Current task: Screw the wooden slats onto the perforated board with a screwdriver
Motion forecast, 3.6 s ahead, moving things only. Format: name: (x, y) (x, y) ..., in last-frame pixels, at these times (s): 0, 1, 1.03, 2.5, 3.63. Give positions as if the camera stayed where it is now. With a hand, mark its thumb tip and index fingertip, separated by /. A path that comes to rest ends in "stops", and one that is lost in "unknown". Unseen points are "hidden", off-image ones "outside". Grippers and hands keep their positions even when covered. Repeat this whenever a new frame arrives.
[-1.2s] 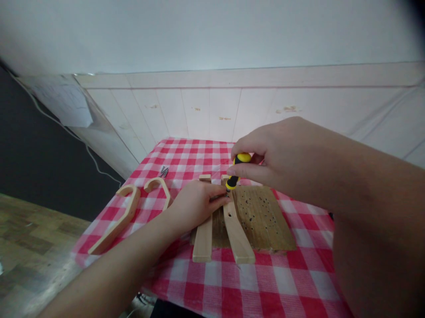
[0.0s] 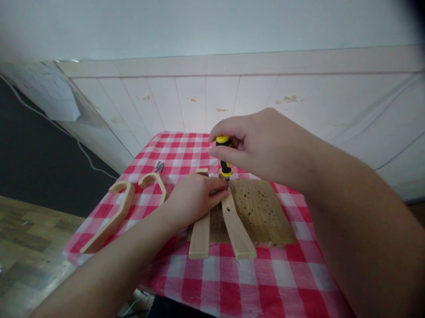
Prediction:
yellow and black screwdriver: (225, 162) (231, 164) (230, 165) (233, 164) (235, 165)
left hand: (228, 191)/(227, 193) (226, 189)/(225, 195) (226, 190)/(225, 195) (218, 194)/(231, 194) (232, 206)/(228, 196)
right hand: (215, 147)/(217, 150) (232, 154)/(238, 162) (230, 153)/(238, 160) (243, 153)/(232, 162) (227, 148)/(237, 151)

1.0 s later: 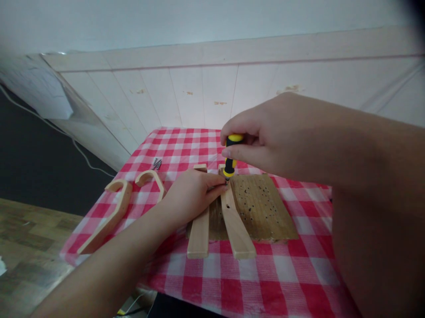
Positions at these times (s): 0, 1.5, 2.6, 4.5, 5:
left hand: (226, 187)/(225, 192) (217, 192)/(231, 191) (233, 204)/(229, 193) stops
right hand: (230, 149)/(238, 156) (244, 148)/(232, 158) (226, 143)/(238, 146) unknown

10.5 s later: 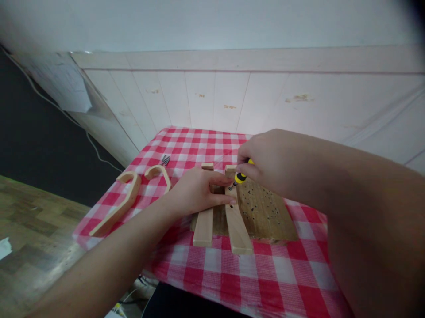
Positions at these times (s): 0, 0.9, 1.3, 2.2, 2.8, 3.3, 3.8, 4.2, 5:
yellow and black screwdriver: (242, 175) (230, 173) (225, 172) (242, 171) (238, 169) (234, 168) (250, 126) (261, 80) (308, 56)
left hand: (236, 203)/(233, 190) (235, 202)/(234, 189) (234, 203)/(228, 194) (235, 201)/(232, 190) (235, 202)/(232, 192) (235, 202)/(236, 189) (228, 188)/(236, 179) (205, 180)/(221, 181) (182, 159)/(183, 160)

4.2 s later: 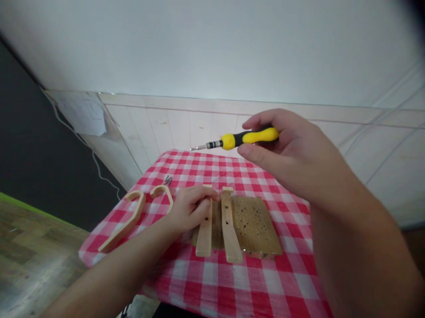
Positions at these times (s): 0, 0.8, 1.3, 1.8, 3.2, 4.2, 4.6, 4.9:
yellow and black screwdriver: (240, 139) (258, 137) (229, 160) (201, 175) (198, 182) (210, 167) (215, 171) (221, 169)
small dark metal screw: hidden hidden hidden hidden hidden (199, 213) (205, 215) (213, 209)
left hand: (205, 198)/(218, 199) (185, 180)/(186, 180) (160, 162)/(163, 170) (170, 180)/(167, 182) (173, 182)/(174, 184) (204, 206)/(203, 205) (210, 217)/(210, 210) (216, 217)/(217, 214)
right hand: (243, 140)/(239, 124) (260, 141)/(260, 133) (227, 155)/(233, 161) (204, 176)/(205, 175) (196, 186)/(205, 188) (211, 168)/(213, 171) (217, 168)/(222, 176) (222, 167)/(228, 175)

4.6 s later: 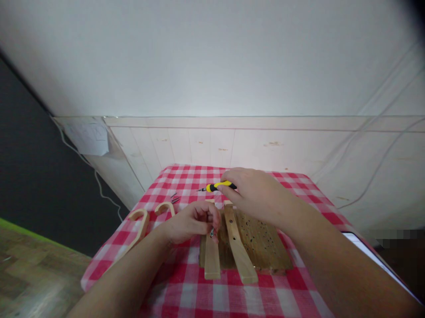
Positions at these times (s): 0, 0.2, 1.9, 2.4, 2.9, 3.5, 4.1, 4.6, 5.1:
yellow and black screwdriver: (218, 186) (224, 184) hidden (239, 216) (241, 214) (239, 216) (238, 214) (241, 212) (237, 210)
small dark metal screw: (212, 233) (219, 226) (236, 231) (236, 232) (236, 233) (237, 234) (237, 231) (237, 229) (236, 234)
left hand: (216, 235)/(216, 227) (223, 234)/(223, 232) (242, 242)/(235, 243) (241, 241)/(238, 239) (236, 238)/(234, 237) (235, 238)/(240, 242) (238, 237)/(236, 237) (239, 236)/(238, 237) (241, 242)/(235, 244)

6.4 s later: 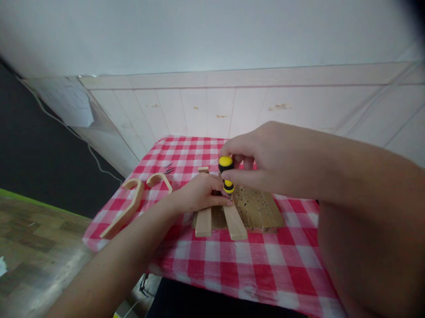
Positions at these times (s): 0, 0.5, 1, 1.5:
yellow and black screwdriver: (227, 176) (242, 173) (237, 175) (238, 171)
right hand: (228, 174)/(236, 175) (233, 157)/(247, 159) (225, 160)/(240, 162) (230, 157)/(246, 157)

